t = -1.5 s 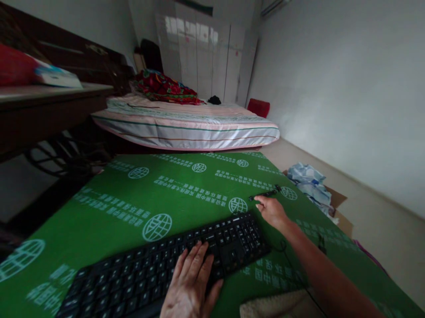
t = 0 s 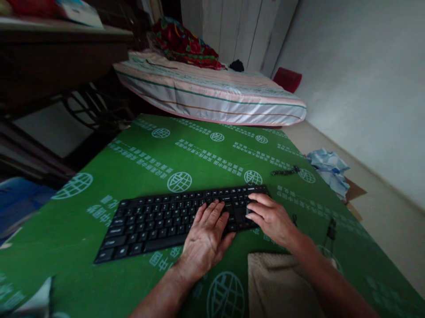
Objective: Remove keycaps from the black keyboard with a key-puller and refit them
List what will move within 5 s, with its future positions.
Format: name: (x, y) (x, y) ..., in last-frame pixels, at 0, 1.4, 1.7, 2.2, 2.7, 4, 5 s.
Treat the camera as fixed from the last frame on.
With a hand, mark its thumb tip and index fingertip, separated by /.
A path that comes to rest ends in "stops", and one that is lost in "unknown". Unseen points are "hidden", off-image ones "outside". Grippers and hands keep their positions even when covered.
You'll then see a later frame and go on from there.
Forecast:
black keycap: (248, 211) (241, 222) (241, 221) (242, 221) hidden hidden hidden
left hand: (232, 232)/(230, 215) (232, 237)/(245, 226) stops
right hand: (250, 212)/(246, 211) (244, 226)/(240, 224) (245, 229)/(240, 223) (245, 237)/(238, 221) (248, 230)/(239, 221) (244, 225)/(239, 225) (244, 225)/(237, 225)

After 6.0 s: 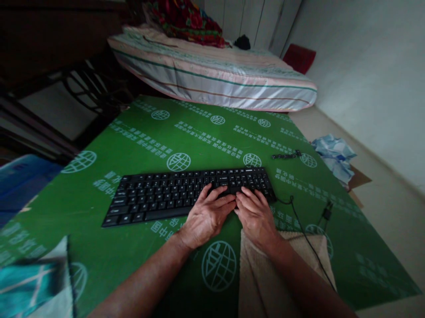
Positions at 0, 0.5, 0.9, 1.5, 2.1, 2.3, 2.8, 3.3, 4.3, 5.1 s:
right hand: (237, 209)/(232, 202) (255, 201)/(246, 195) (263, 194)/(254, 190) (262, 192)/(254, 187) (286, 163)/(280, 162) (282, 159)/(279, 157) (274, 159)/(270, 156) (267, 162)/(265, 163) (244, 203)/(240, 200) (243, 201)/(238, 199)

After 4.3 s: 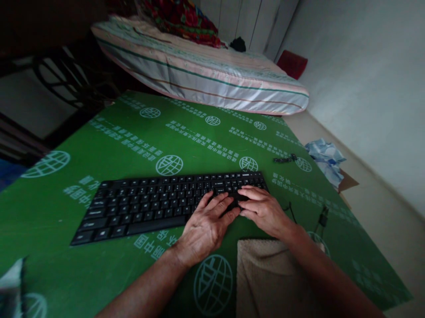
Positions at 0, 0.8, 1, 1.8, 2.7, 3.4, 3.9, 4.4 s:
right hand: (241, 211)/(237, 208) (241, 209)/(235, 207) (241, 210)/(235, 207) (244, 214)/(236, 206) (243, 211)/(236, 207) (243, 214)/(237, 207) (244, 218)/(235, 207) (246, 221)/(235, 211)

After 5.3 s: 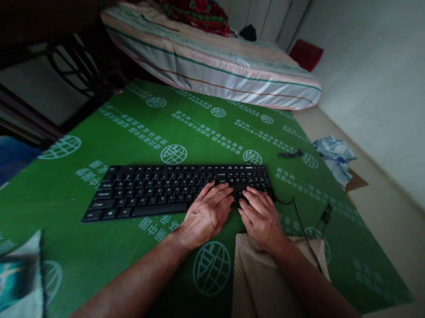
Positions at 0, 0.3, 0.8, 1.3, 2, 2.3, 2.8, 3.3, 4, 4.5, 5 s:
black keycap: hidden hidden hidden hidden hidden hidden hidden (262, 176) (238, 229) (240, 236) (252, 212)
left hand: (228, 209)/(235, 200) (229, 210)/(238, 200) (230, 209)/(241, 201) (226, 206)/(240, 199) (228, 208)/(237, 199) (228, 210)/(236, 199) (225, 207)/(237, 199) (226, 208)/(237, 199) (244, 238)/(243, 241) (242, 241)/(243, 239) (245, 239)/(246, 225)
right hand: (243, 209)/(239, 202) (260, 196)/(255, 188) (265, 192)/(257, 187) (263, 190)/(255, 184) (287, 158)/(282, 157) (280, 156)/(278, 155) (277, 157)/(276, 156) (261, 178)/(261, 179) (239, 240)/(236, 239) (245, 243)/(236, 239) (256, 217)/(249, 214)

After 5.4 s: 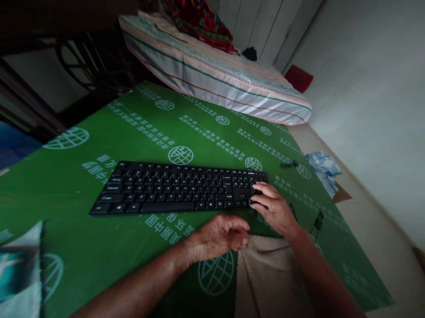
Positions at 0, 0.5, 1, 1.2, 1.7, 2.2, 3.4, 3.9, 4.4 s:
black keycap: (251, 202) (250, 202) (251, 203) (251, 204) (251, 203) (252, 204) (260, 201) stops
left hand: (253, 244)/(250, 234) (253, 246)/(251, 235) (252, 246)/(252, 237) (250, 246)/(251, 239) (248, 236)/(247, 241) (243, 216)/(251, 204) (242, 213)/(252, 205) (239, 208)/(246, 200) (242, 209)/(251, 201)
right hand: (252, 203)/(249, 202) (252, 203)/(249, 203) (252, 204)/(250, 204) (253, 205)/(250, 204) (252, 205)/(250, 204) (252, 205)/(250, 203) (270, 202)/(264, 199) (273, 200)/(265, 197) (273, 200)/(265, 197)

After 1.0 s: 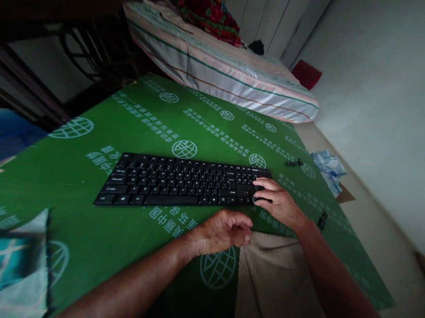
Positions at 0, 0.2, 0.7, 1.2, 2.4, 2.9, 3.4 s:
black keycap: (254, 200) (254, 201) (254, 199) (256, 201) (264, 198) stops
left hand: (254, 242)/(254, 233) (253, 243)/(253, 236) (250, 232)/(250, 237) (246, 213)/(254, 200) (245, 210)/(255, 201) (242, 204)/(249, 196) (245, 205)/(254, 198)
right hand: (255, 200)/(253, 200) (256, 201)/(253, 201) (255, 201)/(253, 200) (255, 201)/(253, 200) (274, 200)/(267, 196) (276, 198)/(269, 194) (277, 198)/(268, 195)

